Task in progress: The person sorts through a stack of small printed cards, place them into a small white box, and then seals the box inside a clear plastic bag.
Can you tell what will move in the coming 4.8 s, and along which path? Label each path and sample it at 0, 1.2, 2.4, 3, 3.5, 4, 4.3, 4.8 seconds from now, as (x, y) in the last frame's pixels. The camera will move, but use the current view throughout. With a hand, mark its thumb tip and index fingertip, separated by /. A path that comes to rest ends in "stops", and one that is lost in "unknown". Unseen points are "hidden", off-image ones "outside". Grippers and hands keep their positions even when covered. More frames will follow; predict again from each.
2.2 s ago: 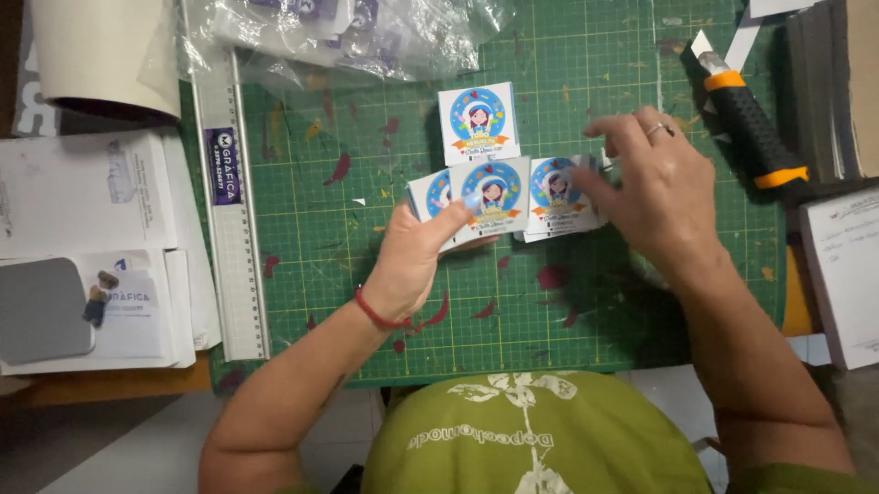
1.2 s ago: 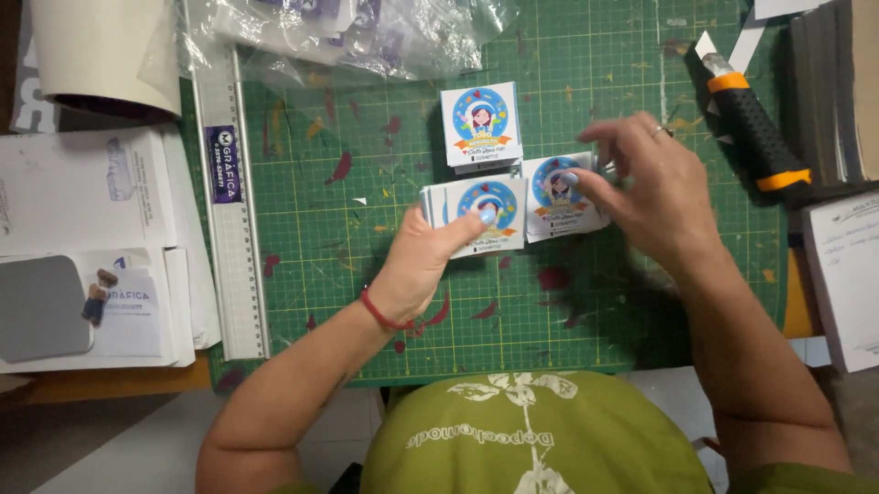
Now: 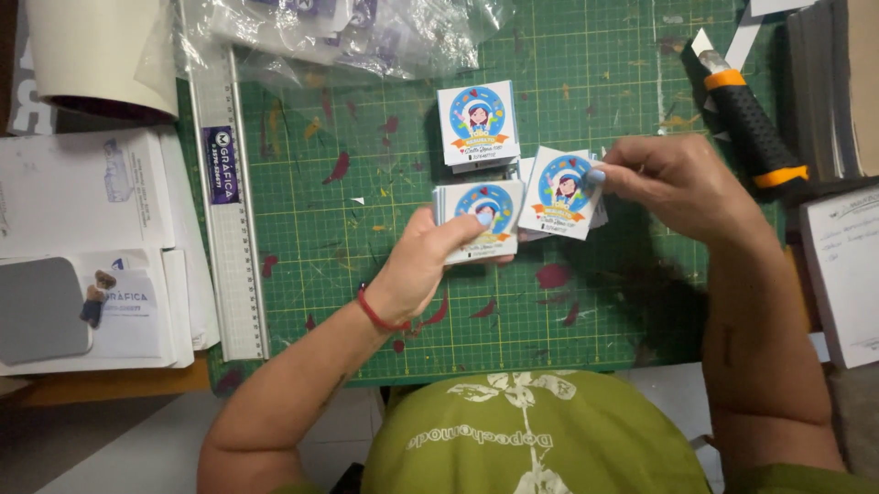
left hand: (486, 219)/(500, 207) (504, 227)/(502, 201) (494, 220)/(497, 214) (482, 211)/(491, 191) (468, 194)/(496, 189) (479, 208)/(493, 187) (505, 226)/(505, 199) (467, 191)/(482, 193)
right hand: (597, 176)/(610, 191) (534, 216)/(542, 196) (550, 206)/(553, 200) (576, 183)/(606, 138) (573, 186)/(567, 192) (579, 166)/(609, 170) (544, 220)/(549, 190) (592, 165)/(598, 172)

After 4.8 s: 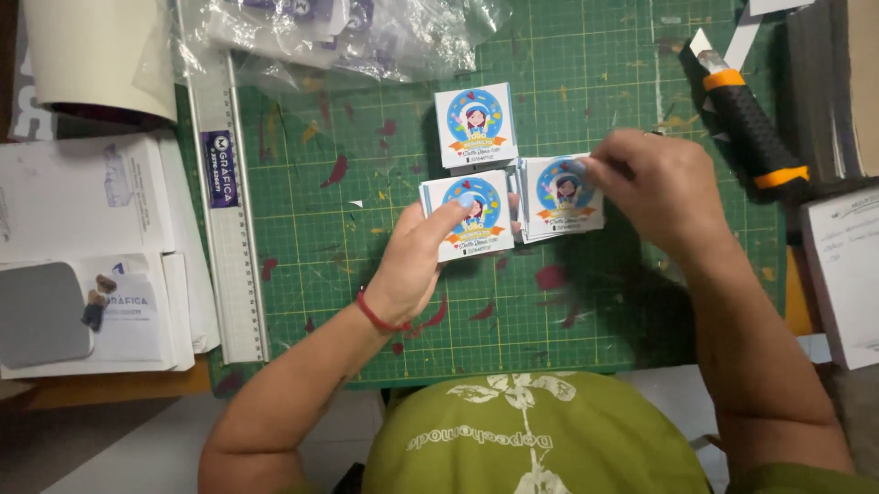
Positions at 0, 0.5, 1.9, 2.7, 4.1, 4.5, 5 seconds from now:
left hand: (465, 193)/(481, 195) (502, 229)/(502, 205) (465, 198)/(486, 186) (501, 227)/(501, 204) (474, 204)/(502, 198) (494, 224)/(496, 205) (475, 207)/(493, 195)
right hand: (591, 166)/(596, 172) (520, 228)/(534, 211) (595, 176)/(608, 196) (518, 228)/(534, 217) (563, 178)/(613, 174) (513, 229)/(538, 216) (567, 174)/(612, 181)

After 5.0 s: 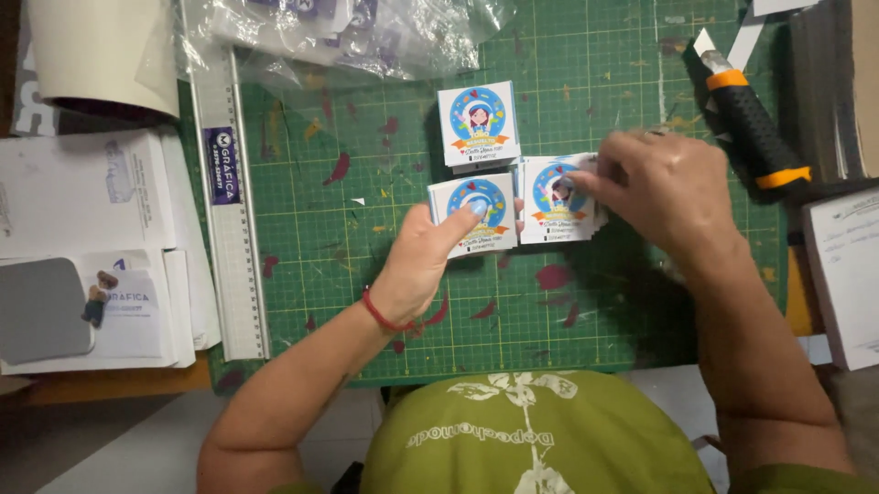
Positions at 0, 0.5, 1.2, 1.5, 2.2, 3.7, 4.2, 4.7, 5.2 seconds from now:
left hand: (479, 206)/(496, 195) (490, 219)/(498, 207) (494, 221)/(497, 198) (487, 218)/(489, 208) (498, 222)/(501, 203) (488, 217)/(489, 196) (481, 198)/(494, 201) (482, 210)/(496, 202) (478, 209)/(493, 203)
right hand: (570, 174)/(616, 182) (549, 205)/(555, 205) (562, 187)/(590, 167) (568, 184)/(568, 193) (552, 202)/(572, 181) (587, 166)/(618, 155) (566, 197)/(560, 199) (590, 181)/(581, 177) (597, 175)/(594, 180)

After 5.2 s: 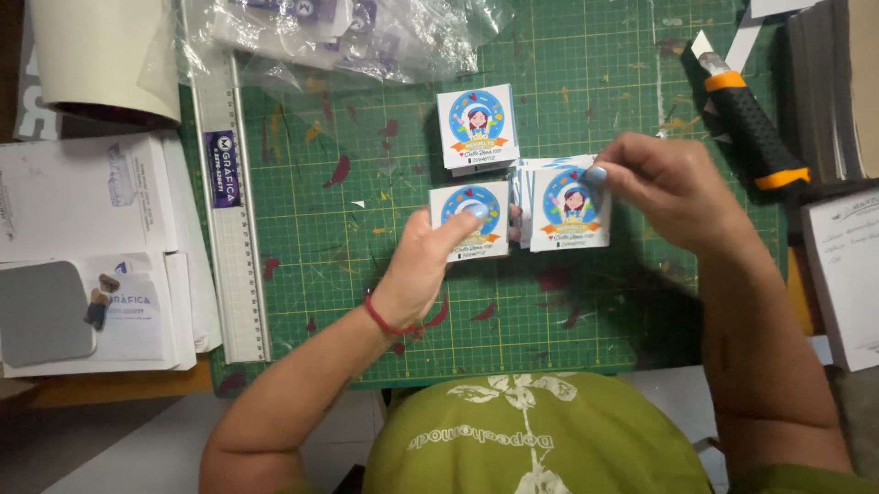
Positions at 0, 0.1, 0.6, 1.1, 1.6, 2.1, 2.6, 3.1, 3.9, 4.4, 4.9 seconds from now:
pile of printed cards: (562, 204) (562, 204) (562, 204) (562, 204) (562, 204) (562, 204) (561, 225) (556, 231) (499, 240) (502, 234) (492, 241)
left hand: (479, 210)/(494, 204) (472, 206)/(490, 194) (485, 211)/(504, 192) (496, 218)/(502, 209) (468, 193)/(490, 179) (504, 235)/(525, 228) (544, 271)/(545, 185) (535, 265)/(526, 175) (483, 251)/(474, 181) (482, 255)/(477, 183) (474, 253)/(475, 204)
right hand: (597, 176)/(594, 180) (596, 174)/(600, 179) (565, 173)/(606, 147) (555, 191)/(555, 203) (585, 174)/(612, 162) (591, 180)/(590, 171) (545, 193)/(555, 156) (541, 230)/(547, 188) (514, 284)/(540, 181) (580, 277)/(623, 170) (496, 295)/(531, 207)

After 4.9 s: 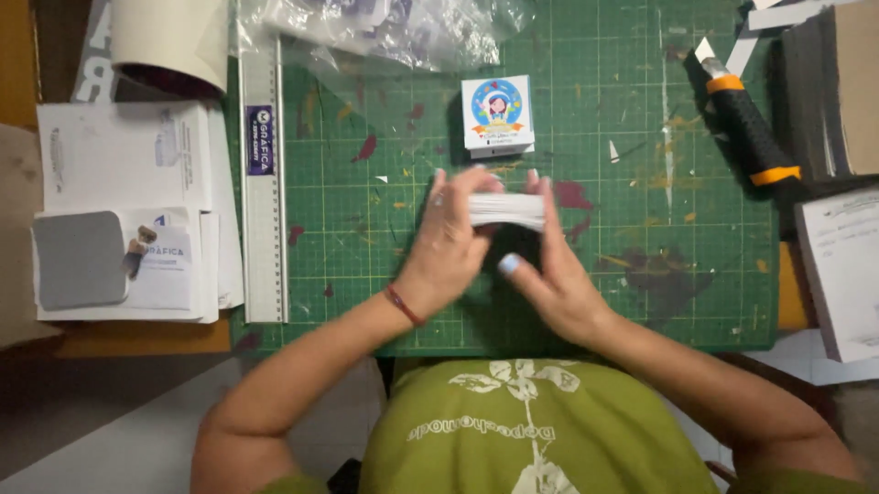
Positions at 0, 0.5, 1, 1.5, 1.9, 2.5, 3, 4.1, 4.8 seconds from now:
pile of printed cards: (505, 210) (506, 211) (512, 204) (518, 212) (520, 210) (500, 108) (502, 111) (511, 149) (520, 165)
neat stack of printed cards: (497, 114) (497, 114) (497, 114) (497, 114) (497, 114) (497, 114) (497, 114) (513, 150) (521, 166)
left hand: (486, 227)/(491, 176) (500, 233)/(489, 202) (504, 226)/(509, 167) (508, 237)/(510, 196) (491, 233)/(516, 191) (447, 96)/(443, 49) (481, 127)/(451, 67) (486, 196)/(433, 83) (502, 207)/(484, 120)
right hand: (506, 264)/(542, 181) (533, 237)/(530, 196) (525, 224)/(518, 170) (507, 267)/(540, 181) (549, 225)/(553, 202) (539, 95)/(540, 98) (518, 95)/(523, 55) (510, 179)/(523, 115) (567, 154)/(547, 104)

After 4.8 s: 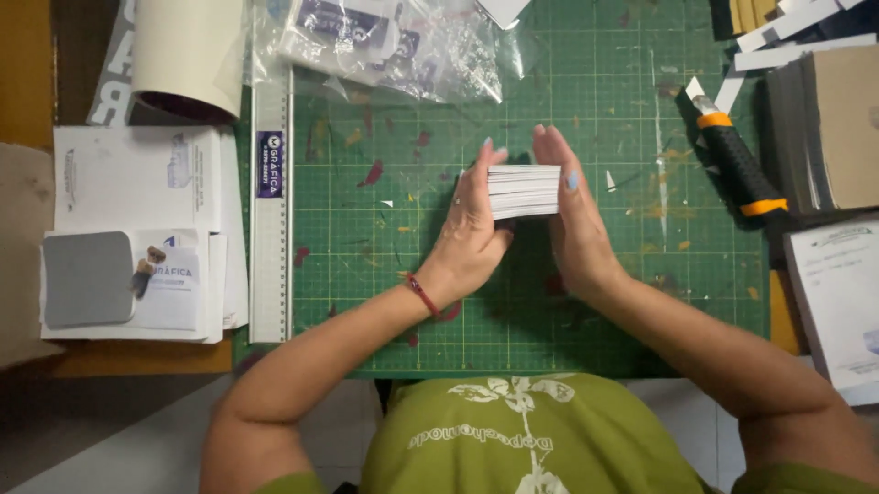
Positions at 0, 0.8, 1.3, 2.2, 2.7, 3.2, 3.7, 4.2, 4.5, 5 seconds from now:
pile of printed cards: (523, 191) (518, 203) (619, 155) (627, 153) (641, 159) (641, 159) (641, 159) (641, 159) (641, 159) hidden
neat stack of printed cards: (523, 191) (518, 203) (620, 154) (628, 152) (641, 159) (641, 159) (641, 159) (641, 159) (641, 159) hidden
small clear plastic bag with white label: (503, 30) (503, 30) (503, 30) (510, 95) (504, 108) (512, 193) (517, 252) (486, 226) (483, 216) (519, 171)
left hand: (503, 228)/(487, 145) (506, 241)/(512, 182) (496, 21)/outside (477, 35)/(469, 24) (470, 57)/(487, 34) (451, 122)/(484, 54) (485, 212)/(506, 159) (491, 180)/(529, 170) (489, 156)/(501, 161) (472, 179)/(502, 116)
right hand: (569, 181)/(549, 132) (517, 237)/(512, 166) (625, 142)/(600, 125) (630, 138)/(609, 128) (612, 85)/(606, 16) (596, 82)/(516, 98) (579, 166)/(590, 109) (575, 125)/(560, 113) (566, 126)/(562, 99) (565, 111)/(551, 104)

